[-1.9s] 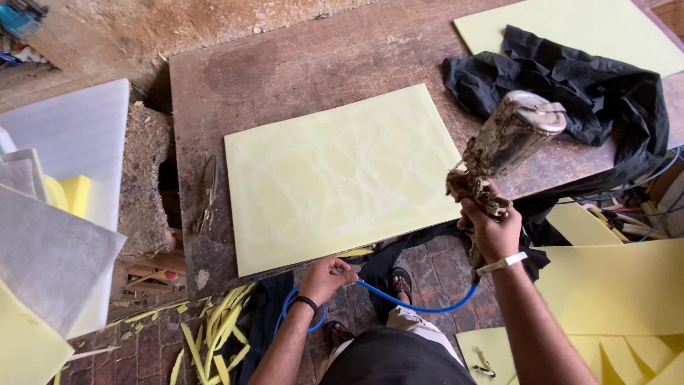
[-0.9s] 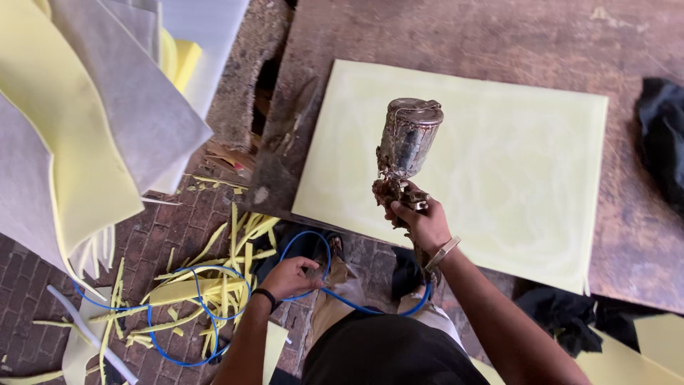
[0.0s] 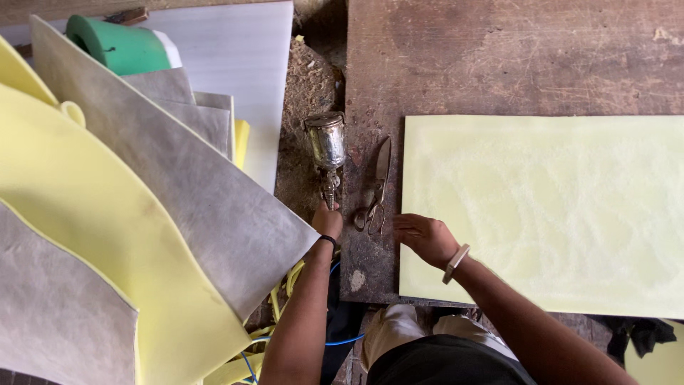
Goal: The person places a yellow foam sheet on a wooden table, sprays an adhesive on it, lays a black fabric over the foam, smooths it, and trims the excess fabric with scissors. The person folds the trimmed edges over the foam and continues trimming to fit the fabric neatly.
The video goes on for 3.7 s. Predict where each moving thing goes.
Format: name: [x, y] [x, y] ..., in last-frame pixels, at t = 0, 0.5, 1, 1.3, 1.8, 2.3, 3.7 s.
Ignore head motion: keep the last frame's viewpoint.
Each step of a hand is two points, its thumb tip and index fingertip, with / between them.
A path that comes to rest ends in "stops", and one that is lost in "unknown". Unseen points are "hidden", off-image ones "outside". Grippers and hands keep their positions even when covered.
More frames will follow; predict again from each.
metal spray gun: [327, 156] [366, 140] stops
blue air hose: [340, 342] [322, 318] stops
left hand: [333, 208]/[334, 207] [388, 197]/[386, 185] [534, 221]/[531, 214] [641, 256]/[628, 248] outside [664, 342]/[683, 346] outside/[536, 374]
right hand: [397, 235]/[395, 220] [572, 260]/[573, 255] outside outside outside outside outside

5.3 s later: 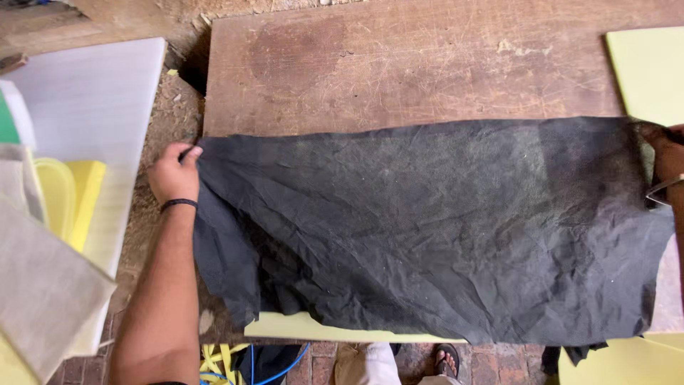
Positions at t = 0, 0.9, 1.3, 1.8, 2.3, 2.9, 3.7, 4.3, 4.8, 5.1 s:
large black fabric: [438, 225] [404, 231] [401, 212] [364, 218] [349, 212] [338, 202] [380, 219] [417, 217] [398, 216] [405, 210]
left hand: [198, 148]/[187, 148] [231, 147]/[222, 147] [226, 150]/[218, 149] [224, 185]/[201, 171] [214, 274]/[209, 270] [172, 266]/[168, 260] [366, 228]/[360, 195] [382, 216]/[376, 186] [540, 314]/[555, 280] [471, 212]/[469, 178]

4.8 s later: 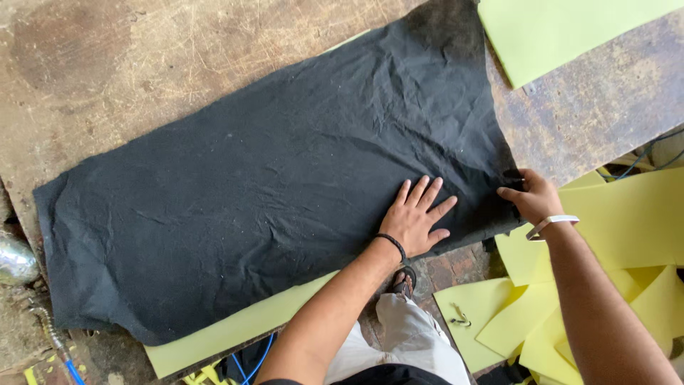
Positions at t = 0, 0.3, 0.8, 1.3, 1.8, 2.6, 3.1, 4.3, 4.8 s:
large black fabric: [294, 187] [296, 180] [295, 154] [291, 143] [319, 159] [308, 150] [313, 184] [301, 202] [273, 209]
left hand: [445, 232]/[450, 194] [357, 157]/[343, 122] [372, 108]/[359, 72] [407, 54]/[401, 23] [292, 95]/[272, 67] [350, 192]/[328, 160] [278, 281]/[268, 267] [225, 320]/[218, 311] [112, 351]/[105, 354]
right hand: [501, 186]/[509, 171] [482, 99]/[487, 102] [481, 7]/[482, 2] [374, 167]/[364, 139] [330, 62]/[346, 25] [401, 180]/[424, 151] [347, 186]/[356, 148] [242, 306]/[218, 283] [234, 316]/[213, 285]

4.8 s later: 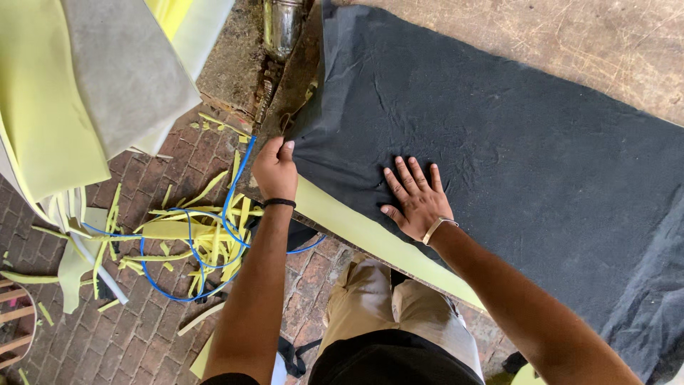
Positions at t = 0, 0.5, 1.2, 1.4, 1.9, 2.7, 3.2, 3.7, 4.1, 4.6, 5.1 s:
large black fabric: [502, 166] [481, 153] [487, 170] [512, 176] [549, 182] [549, 176] [555, 174] [554, 179] [563, 177] [579, 191] [579, 191]
pale yellow foam sheet: [369, 237] [369, 237] [369, 237] [385, 257] [414, 250] [462, 261] stops
left hand: [290, 143]/[284, 141] [279, 151]/[276, 148] [366, 131]/[349, 101] [367, 125]/[347, 94] [392, 134]/[377, 103] [461, 73]/[461, 35] [409, 68]/[402, 35] [461, 66]/[463, 26] [421, 35]/[422, 8] [559, 211]/[563, 169] [519, 224]/[524, 189]
right hand: [382, 206]/[386, 170] [322, 183]/[321, 151] [567, 170]/[608, 159] [656, 207]/outside outside [548, 129]/[584, 110] [552, 132]/[589, 113] [557, 135]/[596, 115] [651, 150]/outside outside [632, 314]/[679, 308]

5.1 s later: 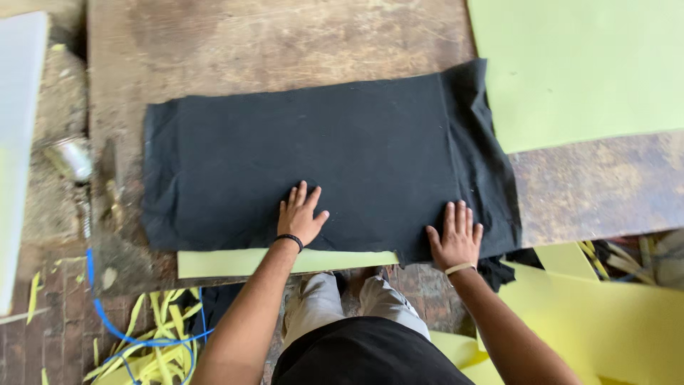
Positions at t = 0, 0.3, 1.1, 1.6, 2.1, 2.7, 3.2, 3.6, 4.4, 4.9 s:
large black fabric: [331, 166] [331, 166] [331, 166] [331, 166] [317, 168] [306, 172] [290, 174] [281, 168] [281, 168] [324, 167]
large metal scissors: [110, 187] [110, 187] [143, 220] [140, 259] [169, 295] [177, 270] [156, 226] [148, 153] [379, 274] [453, 307]
black fabric strip: hidden hidden hidden hidden hidden hidden [170, 180] [165, 186] [129, 169] [129, 169]
left hand: [324, 211]/[314, 186] [246, 223]/[229, 215] [163, 217]/[169, 217] [175, 272]/[199, 269] [187, 248]/[190, 235] [183, 247]/[189, 241] [172, 254]/[179, 244] [165, 256]/[169, 249] [231, 200]/[237, 194] [389, 236]/[395, 225]
right hand: [431, 227]/[454, 203] [396, 221]/[416, 195] [218, 260]/[220, 256] [166, 291]/[168, 284] [198, 311]/[211, 327] [190, 285]/[199, 300] [177, 234]/[187, 251] [163, 164]/[176, 179] [374, 284]/[373, 299] [441, 326]/[443, 343]

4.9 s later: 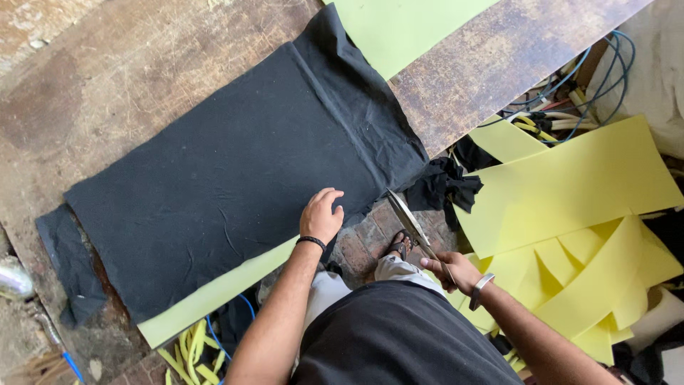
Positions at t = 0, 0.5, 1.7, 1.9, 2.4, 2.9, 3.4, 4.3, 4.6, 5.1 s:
large black fabric: [246, 176] [266, 167] [260, 163] [248, 166] [250, 168] [238, 173] [237, 175] [264, 171] [283, 175] [292, 153]
large metal scissors: [419, 237] [430, 230] [410, 203] [405, 203] [389, 178] [311, 85] [370, 140] [488, 159] [477, 151] [476, 132]
left hand: [339, 207]/[339, 195] [355, 211]/[354, 200] [351, 193]/[352, 185] [375, 160]/[377, 146] [414, 148]/[415, 152] [436, 135]/[440, 136] [377, 101]/[380, 94] [426, 150]/[424, 149] [433, 145]/[433, 143] [420, 132]/[412, 129]
right hand: [423, 261]/[435, 275] [438, 253]/[448, 269] [414, 231]/[431, 234] [407, 227]/[423, 231] [389, 203]/[407, 208] [310, 112]/[332, 118] [372, 156]/[385, 165] [529, 171]/[528, 155] [501, 164]/[493, 147] [510, 140]/[495, 121]

